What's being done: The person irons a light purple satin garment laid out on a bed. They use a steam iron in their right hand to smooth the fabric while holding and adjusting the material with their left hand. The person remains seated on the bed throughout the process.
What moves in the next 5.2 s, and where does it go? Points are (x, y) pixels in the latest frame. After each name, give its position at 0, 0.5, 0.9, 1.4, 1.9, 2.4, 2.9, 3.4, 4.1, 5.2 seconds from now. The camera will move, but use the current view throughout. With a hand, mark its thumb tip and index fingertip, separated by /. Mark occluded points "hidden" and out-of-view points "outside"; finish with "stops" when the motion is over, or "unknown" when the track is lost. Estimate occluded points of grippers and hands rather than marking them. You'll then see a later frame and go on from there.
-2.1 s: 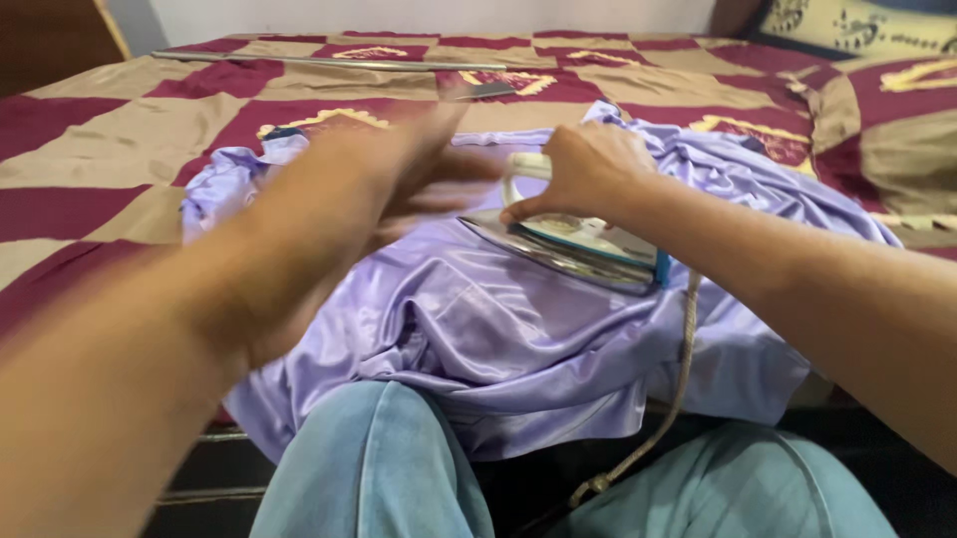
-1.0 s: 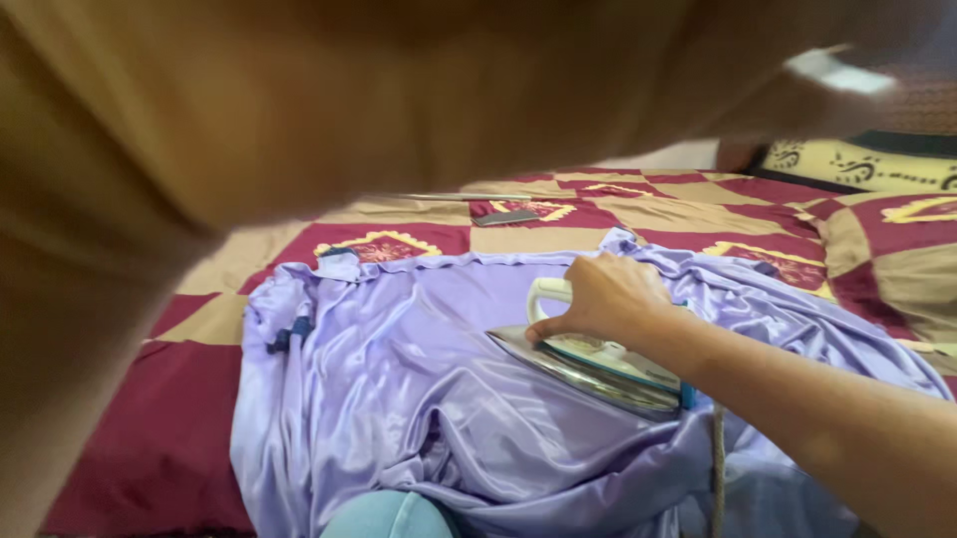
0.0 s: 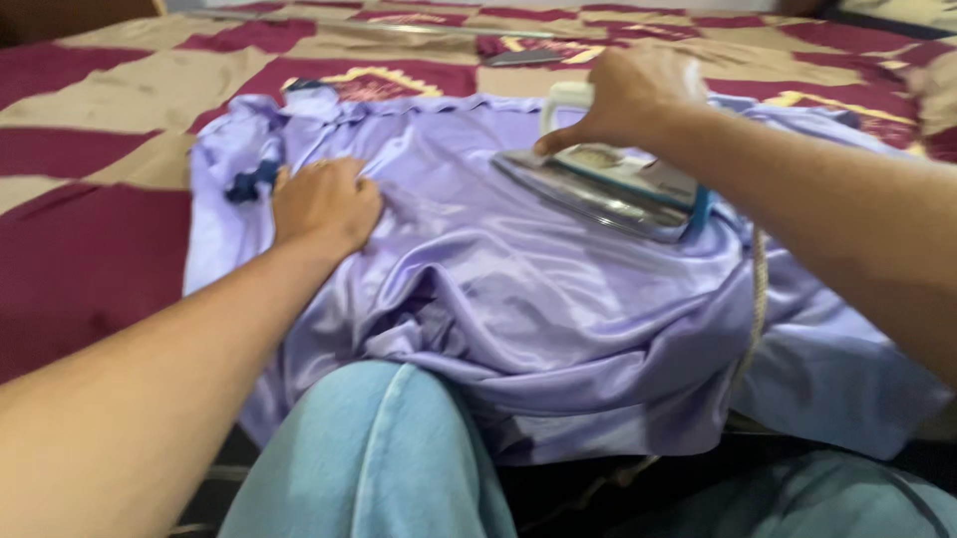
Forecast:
white and teal steam iron: (610, 185) (644, 248) (630, 264) (599, 170) (655, 268) (582, 209) (698, 158) (769, 149) (558, 144) (586, 235)
light purple satin garment: (508, 269) (511, 278) (498, 283) (512, 263) (510, 278) (515, 268) (534, 260) (534, 259) (506, 262) (513, 288)
left hand: (362, 186)/(358, 180) (359, 185)/(356, 168) (359, 187)/(356, 169) (364, 184)/(361, 173) (364, 185)/(359, 169) (363, 185)/(362, 169) (358, 180)/(360, 168) (361, 180)/(358, 175) (342, 171)/(335, 180) (345, 177)/(337, 175)
right hand: (541, 161)/(616, 121) (555, 226)/(631, 172) (544, 234)/(632, 179) (535, 149)/(607, 114) (557, 233)/(643, 191) (502, 181)/(582, 137) (639, 132)/(701, 100) (710, 126)/(785, 95) (502, 121)/(560, 84) (511, 212)/(561, 147)

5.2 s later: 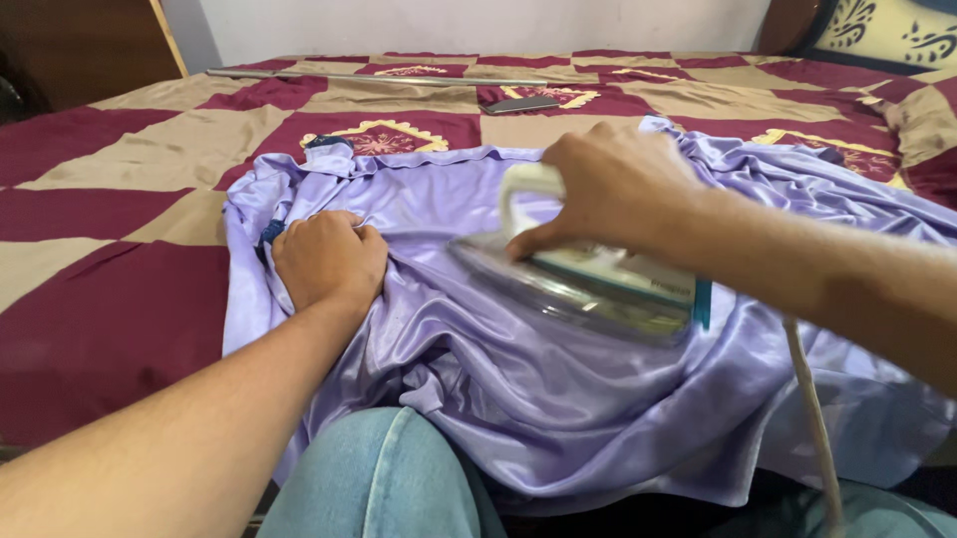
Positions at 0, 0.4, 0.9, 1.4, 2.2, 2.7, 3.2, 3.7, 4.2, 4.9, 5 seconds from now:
white and teal steam iron: (591, 278) (692, 213) (659, 298) (645, 251) (618, 294) (534, 216) (616, 324) (604, 246) (642, 230) (644, 261) (624, 237)
light purple satin garment: (523, 329) (541, 309) (536, 314) (536, 312) (523, 339) (538, 315) (501, 361) (533, 314) stops
right hand: (519, 259)/(563, 197) (634, 195)/(698, 165) (579, 261)/(652, 211) (574, 230)/(625, 183) (532, 282)/(587, 223) (473, 204)/(528, 163) (522, 315)/(569, 248) (530, 231)/(579, 180) (580, 213)/(642, 173) (570, 237)/(622, 194) (559, 214)/(629, 175)

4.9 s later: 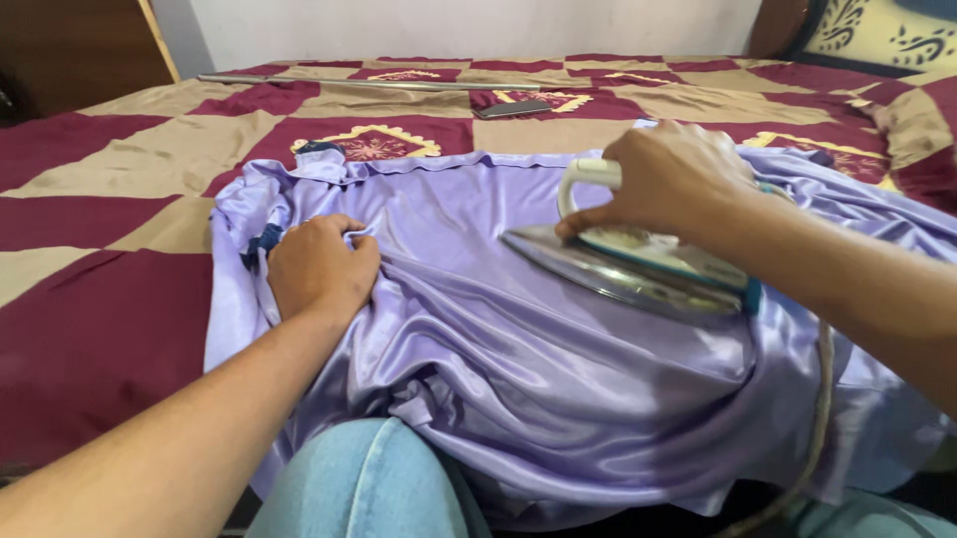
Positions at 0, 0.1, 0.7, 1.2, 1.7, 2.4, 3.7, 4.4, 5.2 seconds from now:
white and teal steam iron: (637, 265) (617, 240) (618, 247) (636, 312) (541, 221) (668, 322) (630, 303) (510, 221) (608, 344)
light purple satin garment: (523, 321) (520, 319) (531, 319) (513, 338) (532, 318) (522, 321) (526, 339) (525, 324) (499, 369)
right hand: (562, 241)/(614, 197) (552, 218)/(622, 178) (545, 233)/(605, 191) (553, 301)/(603, 230) (483, 210)/(540, 166) (584, 294)/(646, 241) (545, 288)/(598, 234) (455, 211)/(507, 168) (517, 318)/(580, 255)

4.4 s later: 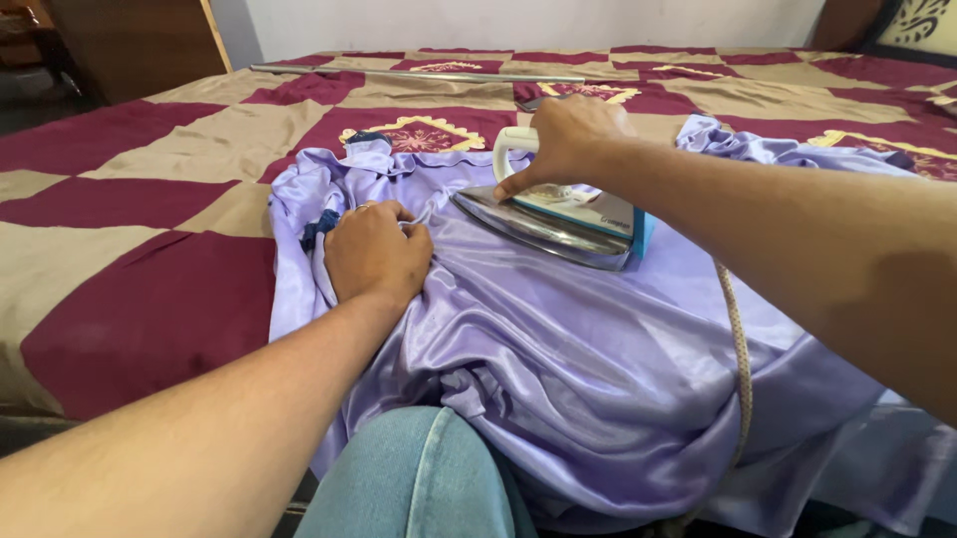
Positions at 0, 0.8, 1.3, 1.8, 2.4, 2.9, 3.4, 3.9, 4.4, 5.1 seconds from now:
white and teal steam iron: (556, 217) (667, 346) (581, 220) (598, 239) (647, 280) (647, 212) (658, 243) (696, 308) (594, 216) (654, 285)
light purple satin garment: (568, 321) (539, 365) (566, 314) (571, 319) (569, 334) (570, 316) (575, 317) (569, 325) stops
right hand: (502, 205)/(555, 163) (573, 315)/(638, 253) (522, 202)/(588, 164) (533, 221)/(594, 177) (568, 249)/(641, 203) (582, 193)/(650, 160) (590, 219)/(663, 180) (600, 272)/(664, 223) (536, 199)/(599, 160) (568, 259)/(640, 215)

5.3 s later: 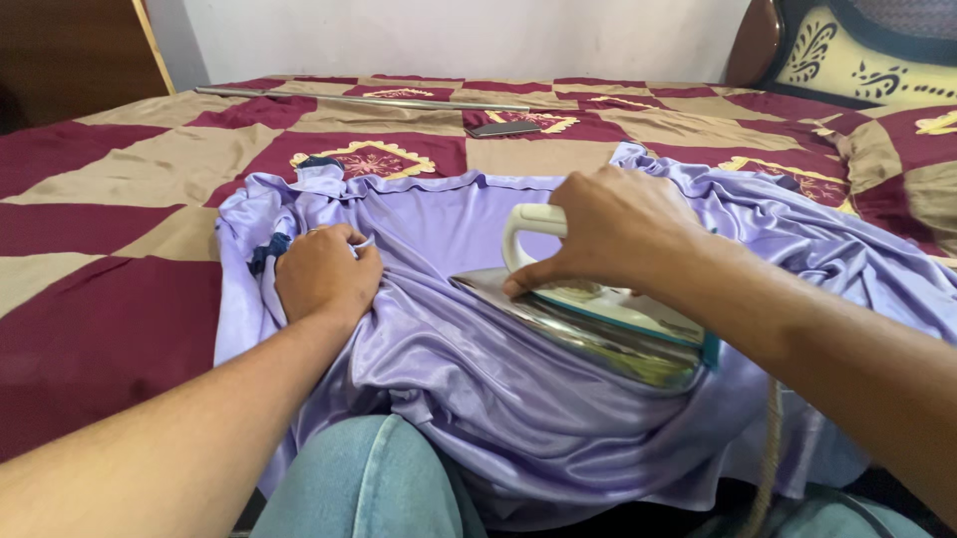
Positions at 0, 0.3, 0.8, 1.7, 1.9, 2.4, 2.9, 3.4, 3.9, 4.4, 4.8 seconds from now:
white and teal steam iron: (595, 317) (537, 271) (509, 239) (578, 319) (534, 270) (521, 243) (618, 343) (567, 273) (539, 243) (620, 351) (548, 265)
right hand: (514, 296)/(575, 246) (469, 258)/(524, 208) (452, 224)/(507, 183) (497, 297)/(561, 240) (470, 253)/(532, 207) (465, 223)/(525, 184) (534, 315)/(587, 258) (502, 261)/(553, 215) (484, 227)/(538, 188) (525, 317)/(585, 270) (483, 244)/(545, 205)

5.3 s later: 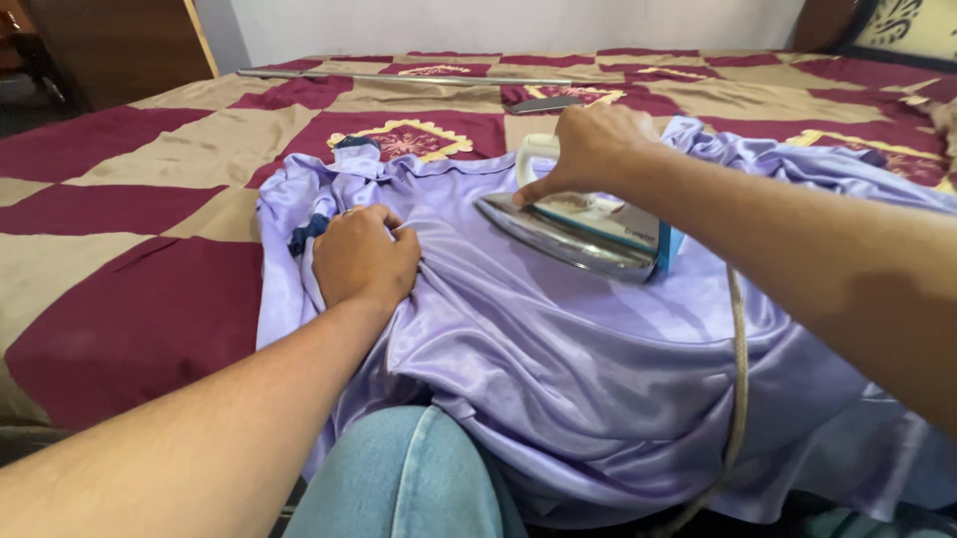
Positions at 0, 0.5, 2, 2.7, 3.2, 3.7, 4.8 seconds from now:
white and teal steam iron: (583, 227) (675, 320) (585, 316) (571, 222) (609, 265) (620, 276) (663, 324)
light purple satin garment: (561, 321) (555, 337) (566, 388) (556, 316) (565, 329) (554, 326) (550, 340)
right hand: (522, 209)/(587, 165) (581, 288)/(659, 234) (496, 280)/(574, 230) (504, 197)/(581, 170) (528, 244)/(612, 203) (542, 243)/(621, 203) (566, 284)/(652, 240)

